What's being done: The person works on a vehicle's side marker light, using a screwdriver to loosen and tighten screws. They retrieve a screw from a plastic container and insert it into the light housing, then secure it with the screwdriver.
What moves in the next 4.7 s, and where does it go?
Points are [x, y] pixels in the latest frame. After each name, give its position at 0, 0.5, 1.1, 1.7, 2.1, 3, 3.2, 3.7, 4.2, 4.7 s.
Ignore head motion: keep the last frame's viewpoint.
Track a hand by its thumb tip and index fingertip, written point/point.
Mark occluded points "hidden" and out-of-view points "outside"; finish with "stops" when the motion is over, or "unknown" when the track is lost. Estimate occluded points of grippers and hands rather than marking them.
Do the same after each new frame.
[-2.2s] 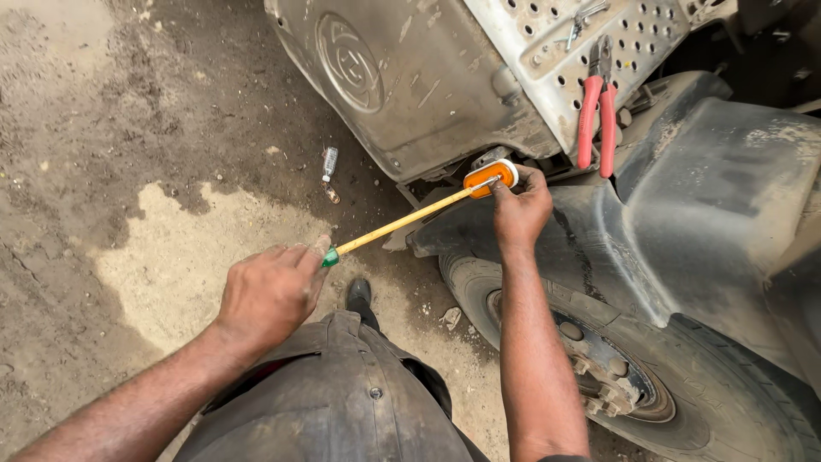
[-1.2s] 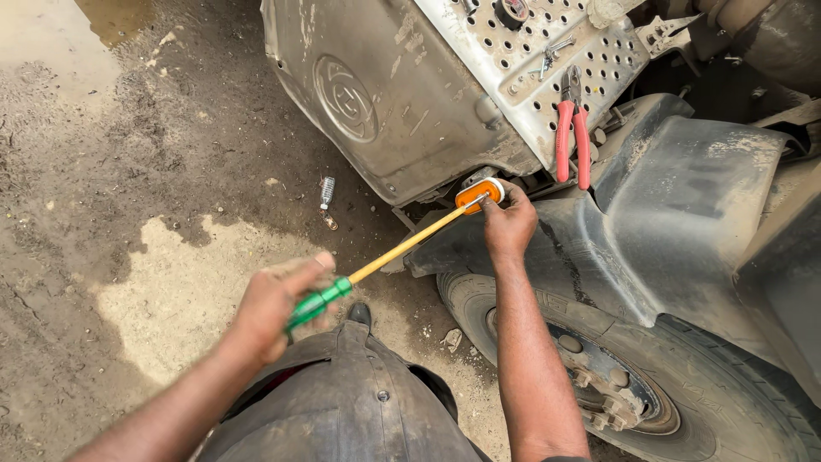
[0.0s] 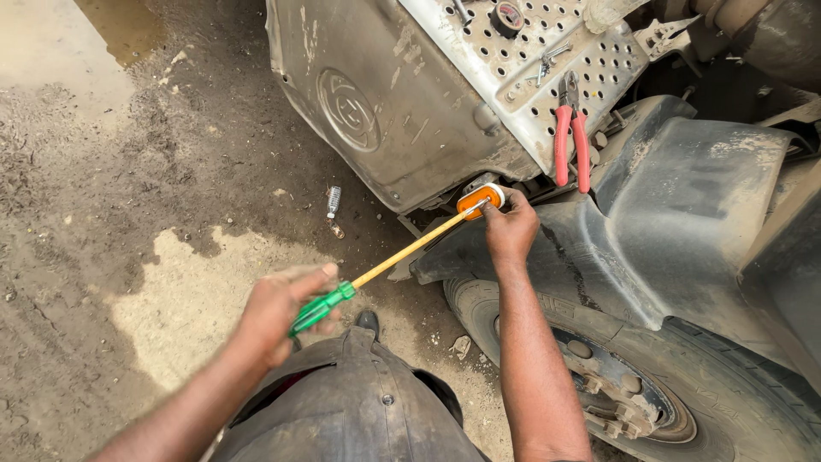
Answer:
green-handled screwdriver with yellow shaft: [389, 263] [390, 266] [381, 253] [389, 268] [390, 272] [383, 271] [385, 277] [405, 291] [399, 288] [397, 285]
left hand: [347, 285]/[346, 280] [344, 286]/[348, 286] [346, 285]/[343, 266] [344, 289]/[346, 286] [350, 296]/[349, 293] [348, 300]/[343, 282] [350, 298]/[349, 297] [355, 310]/[355, 320] [349, 309]/[354, 313] [356, 312]/[354, 297]
right hand: [486, 203]/[497, 190] [489, 202]/[497, 188] [489, 202]/[499, 189] [488, 200]/[496, 187] [486, 201]/[496, 189] [484, 203]/[495, 191] [486, 203]/[497, 192] [466, 186]/[494, 194] stops

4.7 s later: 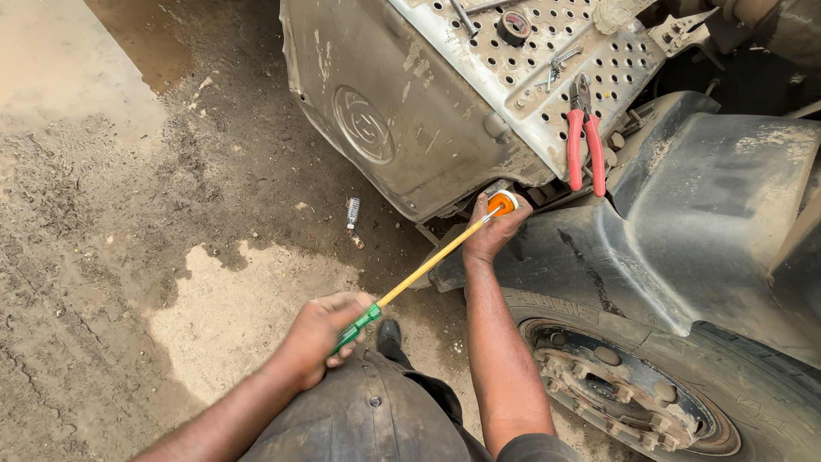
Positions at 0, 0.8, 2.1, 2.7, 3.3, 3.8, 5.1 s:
green-handled screwdriver with yellow shaft: [412, 278] [419, 272] [698, 143] [644, 48] outside outside [538, 10]
orange oval side marker light: [500, 203] [501, 208] [476, 168] stops
small metal screw: hidden hidden hidden [640, 176] [619, 214] [533, 304] [467, 300]
left hand: [375, 313]/[373, 300] [380, 321]/[370, 304] [500, 216]/[491, 191] [524, 86]/[524, 78] outside outside [488, 37]/[481, 19]
right hand: [483, 195]/[509, 198] [481, 199]/[506, 202] [572, 153]/[585, 154] [650, 176]/[637, 176] [624, 220]/[618, 211] [540, 313]/[533, 300] [474, 303]/[465, 298]

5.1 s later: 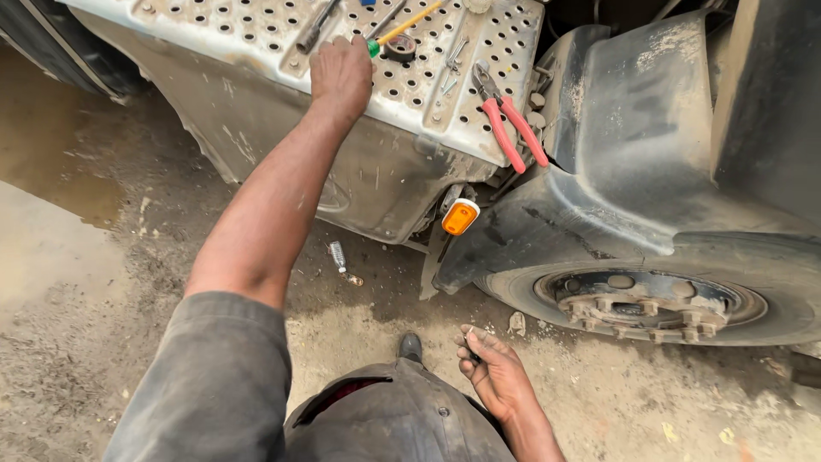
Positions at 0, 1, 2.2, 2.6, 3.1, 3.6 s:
green-handled screwdriver with yellow shaft: [398, 31] [261, 381] [283, 368] [299, 344] [309, 341] [301, 353]
small metal screw: [468, 332] [422, 250] [426, 250] [436, 228] [430, 223] [428, 231]
left hand: [371, 69]/[355, 55] [279, 414]/[273, 415] [293, 396]/[305, 399] [312, 372]/[319, 381] [319, 369]/[338, 380] [318, 383]/[339, 401]
right hand: [475, 334]/[466, 330] [427, 252]/[420, 247] [428, 249]/[421, 247] [438, 227]/[432, 225] [434, 222]/[428, 222] [427, 233]/[432, 224]

